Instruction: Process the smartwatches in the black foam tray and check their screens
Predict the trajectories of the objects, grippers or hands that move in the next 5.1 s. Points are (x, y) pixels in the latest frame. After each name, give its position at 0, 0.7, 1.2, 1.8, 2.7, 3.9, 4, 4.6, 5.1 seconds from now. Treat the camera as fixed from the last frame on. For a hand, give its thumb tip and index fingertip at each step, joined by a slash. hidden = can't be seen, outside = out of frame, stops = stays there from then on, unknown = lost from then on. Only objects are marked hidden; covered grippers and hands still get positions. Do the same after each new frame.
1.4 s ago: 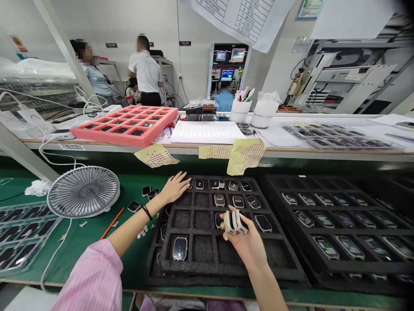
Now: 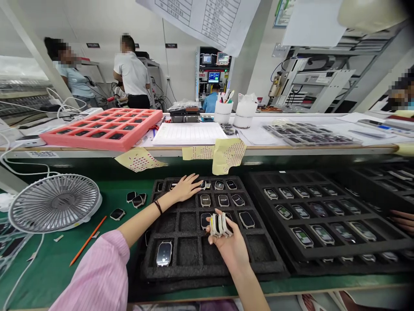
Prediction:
stack of silver smartwatches: (219, 225) (220, 224) (220, 223) (218, 229) (184, 239) (182, 249) (184, 246) (182, 239) (189, 237)
left hand: (200, 188)/(203, 182) (221, 186)/(223, 180) (215, 186)/(216, 180) (123, 230)/(126, 230) (148, 229)/(154, 229) (143, 217)/(142, 217) (141, 218)/(142, 215) (138, 222)/(142, 221) (170, 227)/(176, 220)
right hand: (224, 217)/(216, 210) (225, 216)/(217, 209) (225, 216)/(217, 211) (220, 221)/(215, 213) (187, 226)/(177, 224) (182, 236)/(173, 224) (184, 233)/(175, 221) (186, 228)/(182, 212) (193, 234)/(199, 213)

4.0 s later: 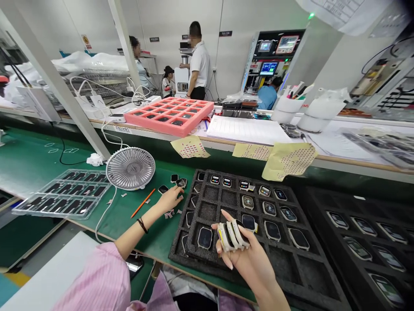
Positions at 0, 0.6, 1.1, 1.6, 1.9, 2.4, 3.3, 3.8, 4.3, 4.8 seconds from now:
stack of silver smartwatches: (232, 235) (231, 228) (239, 228) (243, 232) (244, 235) (246, 232) (236, 225) stops
left hand: (182, 196)/(183, 194) (179, 199)/(182, 199) (224, 213)/(230, 208) (230, 214)/(234, 211) (234, 218)/(239, 217) (233, 235)/(241, 225) (173, 207)/(173, 205) (170, 206)/(171, 209) (187, 197)/(189, 199) (222, 214)/(224, 213)
right hand: (236, 223)/(222, 209) (237, 220)/(230, 203) (245, 227)/(249, 209) (247, 232)/(254, 215) (246, 234)/(254, 217) (248, 231)/(254, 216) (240, 214)/(234, 208) (239, 214)/(231, 207) (236, 216)/(232, 206) (236, 222)/(236, 210)

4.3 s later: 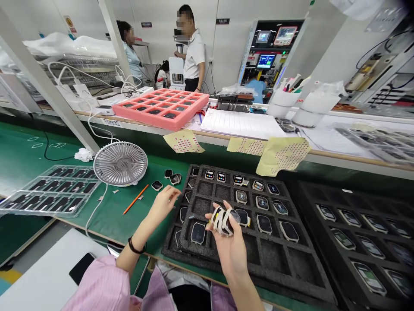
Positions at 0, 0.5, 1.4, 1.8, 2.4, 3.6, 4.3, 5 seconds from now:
stack of silver smartwatches: (224, 221) (225, 223) (235, 223) (241, 221) (227, 225) (242, 216) (237, 184) (239, 190)
left hand: (180, 194)/(182, 196) (215, 211)/(217, 210) (224, 223)/(235, 215) (192, 223)/(192, 223) (205, 215)/(206, 219) (236, 224)/(247, 200) (234, 191)/(243, 180) (246, 199)/(247, 182)
right hand: (229, 212)/(225, 202) (229, 219)/(229, 206) (237, 220)/(241, 206) (247, 215)/(249, 202) (230, 212)/(219, 205) (236, 207)/(234, 187) (230, 186)/(238, 167) (243, 193)/(237, 182)

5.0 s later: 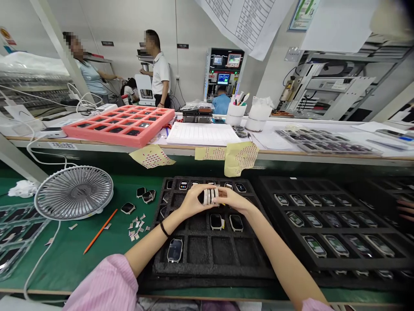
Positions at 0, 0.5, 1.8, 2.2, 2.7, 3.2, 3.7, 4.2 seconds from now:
stack of silver smartwatches: (210, 197) (209, 200) (217, 192) stops
silver smartwatch: hidden hidden (201, 191) (203, 202) (201, 194) (195, 192) stops
left hand: (216, 204)/(215, 188) (216, 212)/(217, 193) (202, 187)/(207, 189) (206, 206)/(211, 199) (204, 202)/(207, 195) (203, 196)/(201, 189) stops
right hand: (212, 199)/(207, 190) (207, 203)/(206, 196) (211, 194)/(214, 188) (212, 192)/(215, 186) (211, 196)/(211, 187) stops

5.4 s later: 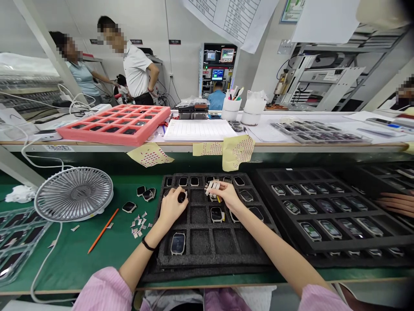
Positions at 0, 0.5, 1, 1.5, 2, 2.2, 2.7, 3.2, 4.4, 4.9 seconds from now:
stack of silver smartwatches: (213, 188) (212, 189) (201, 200) (174, 214) (194, 213) hidden hidden hidden hidden hidden
stack of smartwatches with yellow tag: hidden hidden hidden hidden hidden hidden hidden hidden (239, 212) (259, 206)
left hand: (185, 198)/(185, 194) (184, 198)/(184, 194) (201, 208)/(207, 190) (178, 222)/(183, 206) (202, 222)/(201, 203) (187, 194)/(191, 194) (181, 194)/(182, 192) (185, 218)/(189, 196) (236, 218)/(243, 211) (260, 216)/(261, 203)
right hand: (208, 190)/(209, 183) (207, 192)/(208, 184) (197, 200)/(195, 194) (188, 187)/(185, 184) (194, 190)/(193, 193) (200, 189)/(197, 190) (207, 195)/(200, 192) (218, 231)/(208, 219) (260, 238)/(251, 229) (267, 241)/(257, 230)

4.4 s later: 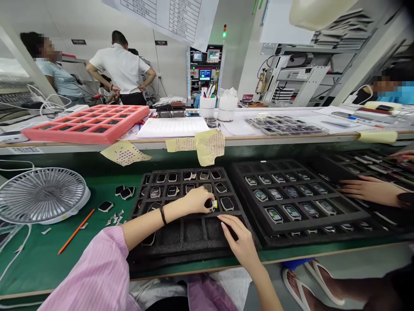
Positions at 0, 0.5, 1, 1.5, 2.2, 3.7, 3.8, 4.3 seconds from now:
stack of smartwatches with yellow tag: (211, 204) (227, 196) (218, 195) (150, 239) (148, 230) (144, 225) stops
left hand: (207, 209)/(215, 203) (227, 205)/(230, 193) (219, 207)/(220, 191) (143, 248)/(157, 237) (138, 236)/(152, 218) (118, 227)/(118, 227) (118, 227)/(116, 228) (118, 227)/(115, 229)
right hand: (224, 225)/(216, 217) (230, 227)/(221, 218) (229, 229)/(221, 221) (193, 231)/(184, 225) (137, 235)/(146, 211) (148, 216)/(143, 207) stops

